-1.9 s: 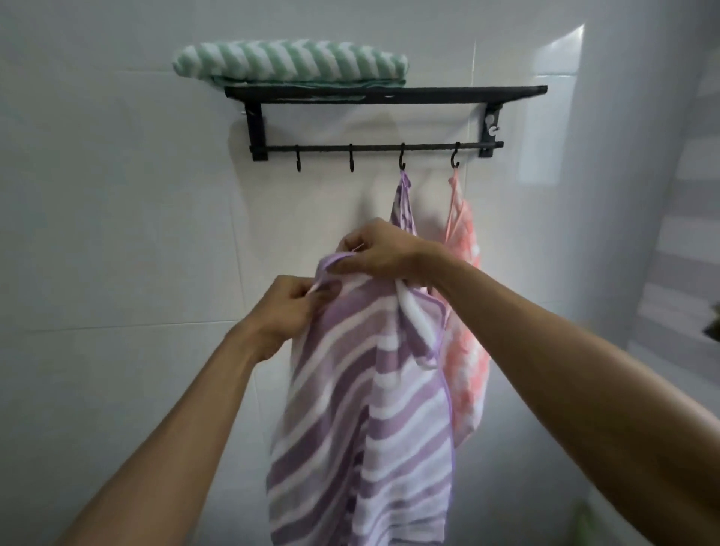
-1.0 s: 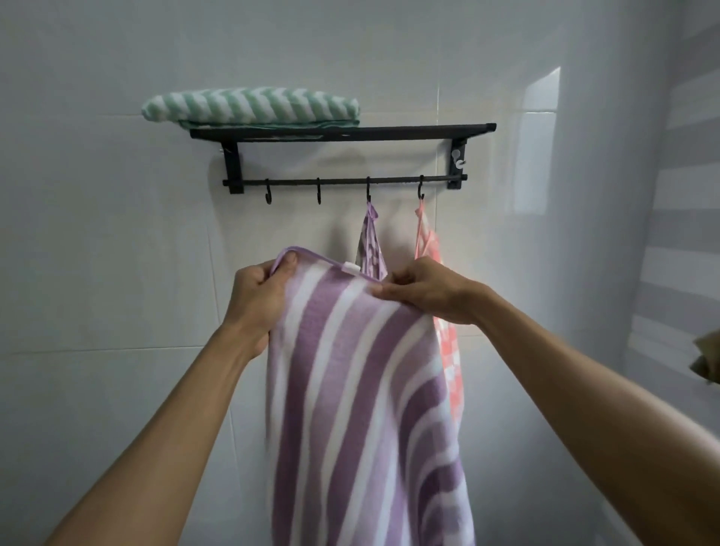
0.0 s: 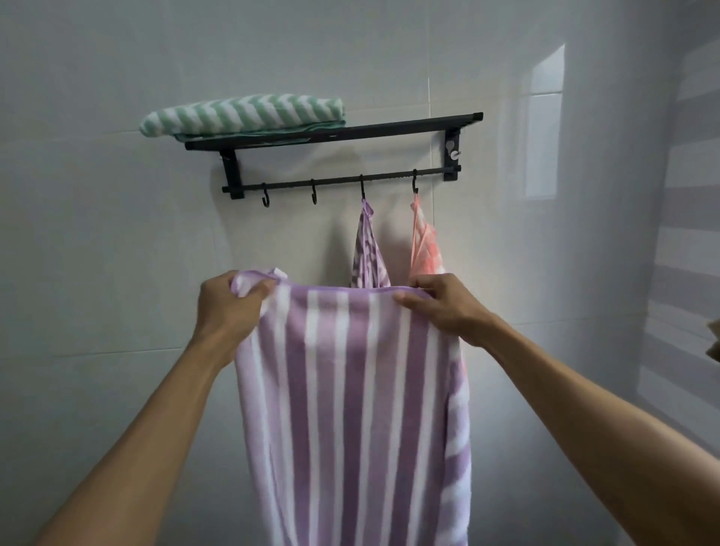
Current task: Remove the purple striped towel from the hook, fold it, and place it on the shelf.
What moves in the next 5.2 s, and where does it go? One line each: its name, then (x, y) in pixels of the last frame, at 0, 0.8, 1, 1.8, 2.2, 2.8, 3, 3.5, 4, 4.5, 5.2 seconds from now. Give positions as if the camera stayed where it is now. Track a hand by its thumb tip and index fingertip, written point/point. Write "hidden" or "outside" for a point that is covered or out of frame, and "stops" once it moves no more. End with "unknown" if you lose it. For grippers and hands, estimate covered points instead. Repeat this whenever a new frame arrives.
purple and white striped towel: (354, 411) (360, 414) (372, 415) (330, 396) (346, 419) (383, 387) (384, 390) (335, 388) (352, 391) (349, 375) (331, 372)
left hand: (277, 278)/(269, 284) (335, 305)/(323, 273) (346, 299)/(346, 307) (304, 276)/(300, 293) (290, 287)/(287, 305) (318, 265)/(342, 277) (326, 265)/(350, 276) (258, 268)/(277, 264) (225, 285)/(243, 286) (221, 256)/(239, 253) (205, 253)/(193, 242)
right hand: (397, 294)/(410, 310) (381, 288)/(389, 302) (352, 298)/(364, 303) (395, 295)/(359, 263) (373, 271)/(373, 277) (325, 270)/(341, 282) (327, 267)/(344, 280) (369, 389)/(388, 395) (436, 277)/(428, 269) (445, 243)/(439, 236) (410, 224)/(421, 227)

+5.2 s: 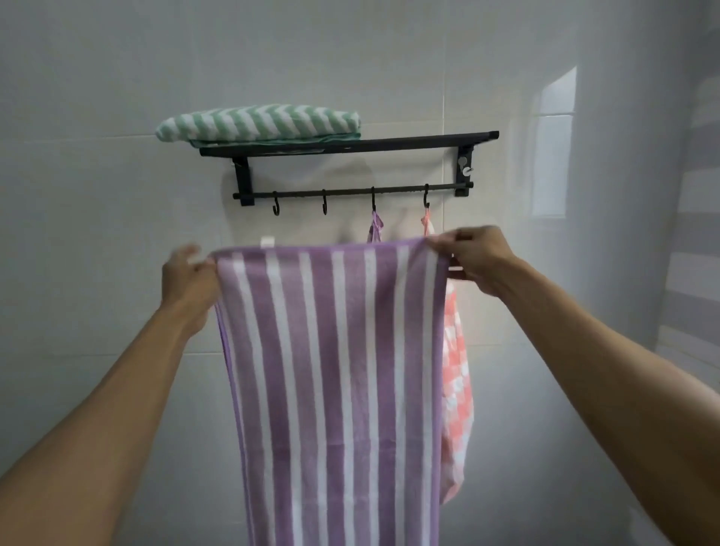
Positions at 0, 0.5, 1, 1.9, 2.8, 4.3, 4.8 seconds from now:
purple and white striped towel: (338, 388) (347, 475) (352, 466) (354, 528) (353, 529) (348, 520) (333, 499)
left hand: (215, 261)/(203, 248) (248, 373)/(250, 387) (254, 336)/(266, 352) (248, 414)/(254, 420) (247, 401)/(218, 391) (251, 394)/(237, 387) (247, 410)/(245, 419)
right hand: (425, 241)/(435, 243) (434, 367)/(434, 379) (449, 346)/(432, 360) (437, 394)/(427, 399) (435, 380)/(440, 386) (441, 358)/(442, 355) (416, 394)/(429, 410)

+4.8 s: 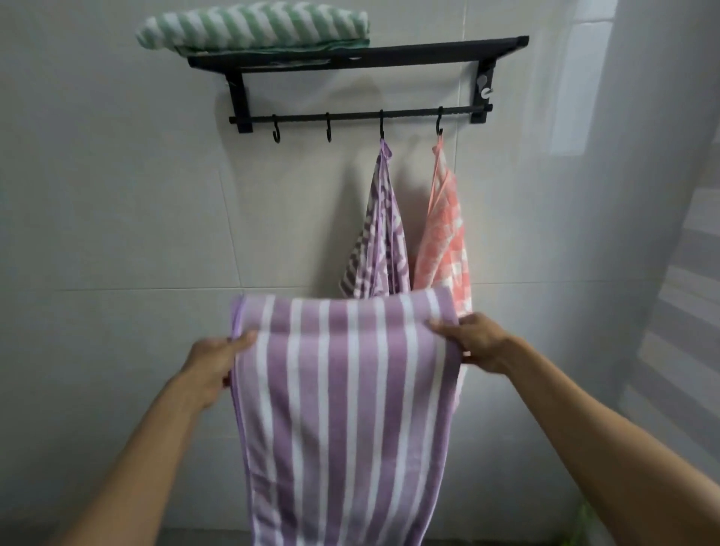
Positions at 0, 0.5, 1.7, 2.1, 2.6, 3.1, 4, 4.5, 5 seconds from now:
purple and white striped towel: (341, 411) (348, 438) (344, 409) (348, 401) (340, 365) (337, 427) (311, 242) (324, 299) (336, 386)
left hand: (257, 333)/(256, 342) (264, 348)/(271, 352) (262, 318)/(250, 310) (262, 327)/(246, 316) (249, 308)/(243, 298) (246, 339)/(245, 355) (219, 241)/(204, 230) unknown
right hand: (422, 319)/(433, 336) (431, 348)/(426, 365) (438, 325)/(434, 300) (433, 311)/(431, 296) (437, 271)/(435, 270) (411, 339)/(408, 353) (446, 230)/(442, 210) (446, 260)/(435, 259) (446, 363)/(445, 374)

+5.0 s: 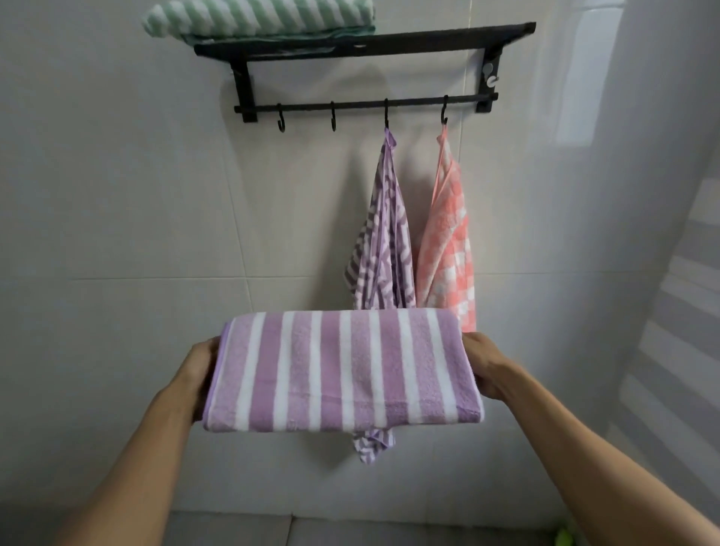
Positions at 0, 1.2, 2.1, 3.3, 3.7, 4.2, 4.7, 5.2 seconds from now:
purple and white striped towel: (341, 370) (308, 361) (426, 282) (531, 8) outside outside outside outside
left hand: (230, 337)/(254, 353) (218, 319)/(229, 324) (332, 237)/(333, 265) outside outside outside outside outside/(392, 1)
right hand: (448, 349)/(447, 360) (391, 347)/(388, 355) (541, 264)/(534, 284) outside outside outside outside outside

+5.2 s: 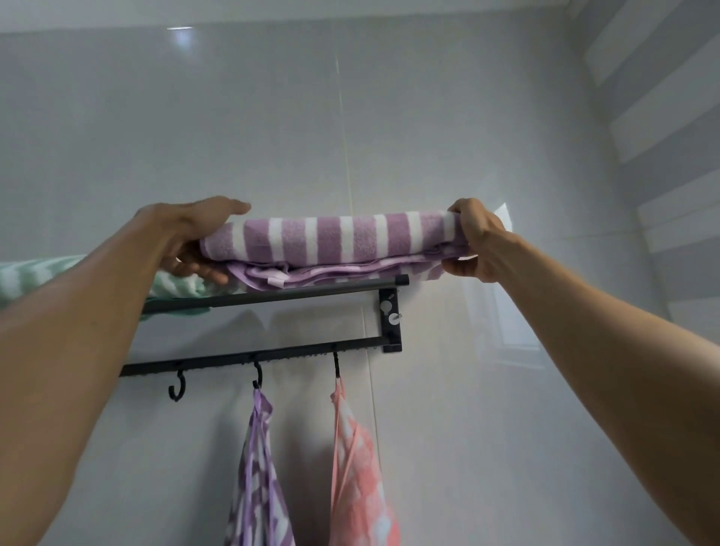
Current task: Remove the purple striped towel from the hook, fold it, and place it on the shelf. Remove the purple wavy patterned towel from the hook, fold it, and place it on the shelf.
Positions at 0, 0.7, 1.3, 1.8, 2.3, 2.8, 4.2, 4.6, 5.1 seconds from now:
purple wavy patterned towel: (259, 478) (259, 478) (259, 478) (259, 478) (259, 478) (259, 478) outside outside outside
left hand: (250, 205)/(233, 258) (269, 268)/(264, 239) (247, 252)/(243, 219) (244, 274)/(272, 231) (252, 276)/(261, 226) (114, 303)/(127, 274) (235, 457)/(236, 469) (195, 404)/(207, 409) (224, 409)/(215, 439)
right hand: (453, 218)/(445, 228) (402, 210)/(407, 208) (386, 239)/(392, 223) (384, 248)/(381, 223) (383, 251)/(376, 222) (327, 350)/(320, 305) (286, 435)/(281, 429) (291, 390)/(285, 390) (266, 382)/(265, 382)

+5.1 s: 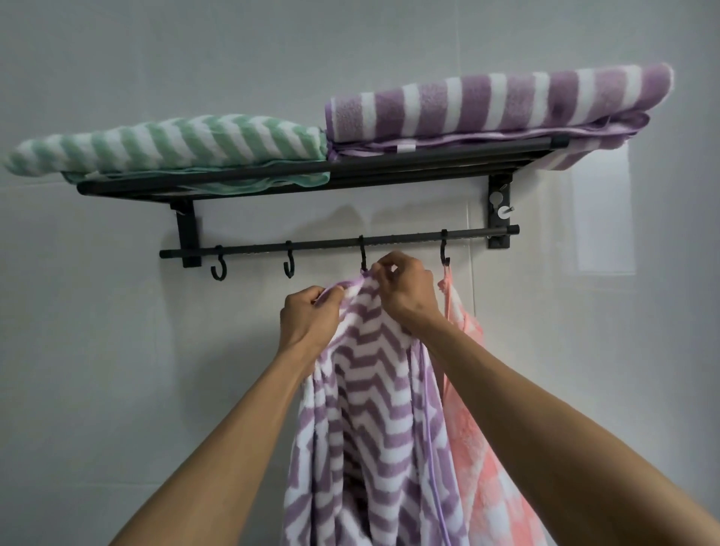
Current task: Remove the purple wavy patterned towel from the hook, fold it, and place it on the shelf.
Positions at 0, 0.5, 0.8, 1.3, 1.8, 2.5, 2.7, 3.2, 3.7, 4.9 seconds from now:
purple wavy patterned towel: (369, 417) (372, 408) (353, 461) outside outside hidden hidden hidden hidden hidden
left hand: (338, 286)/(332, 312) (301, 279)/(318, 302) (266, 288)/(280, 308) (42, 269)/(25, 311) outside outside outside outside outside outside
right hand: (376, 265)/(373, 266) (356, 277)/(370, 267) (375, 363)/(380, 362) (394, 507)/(399, 498) outside outside unknown

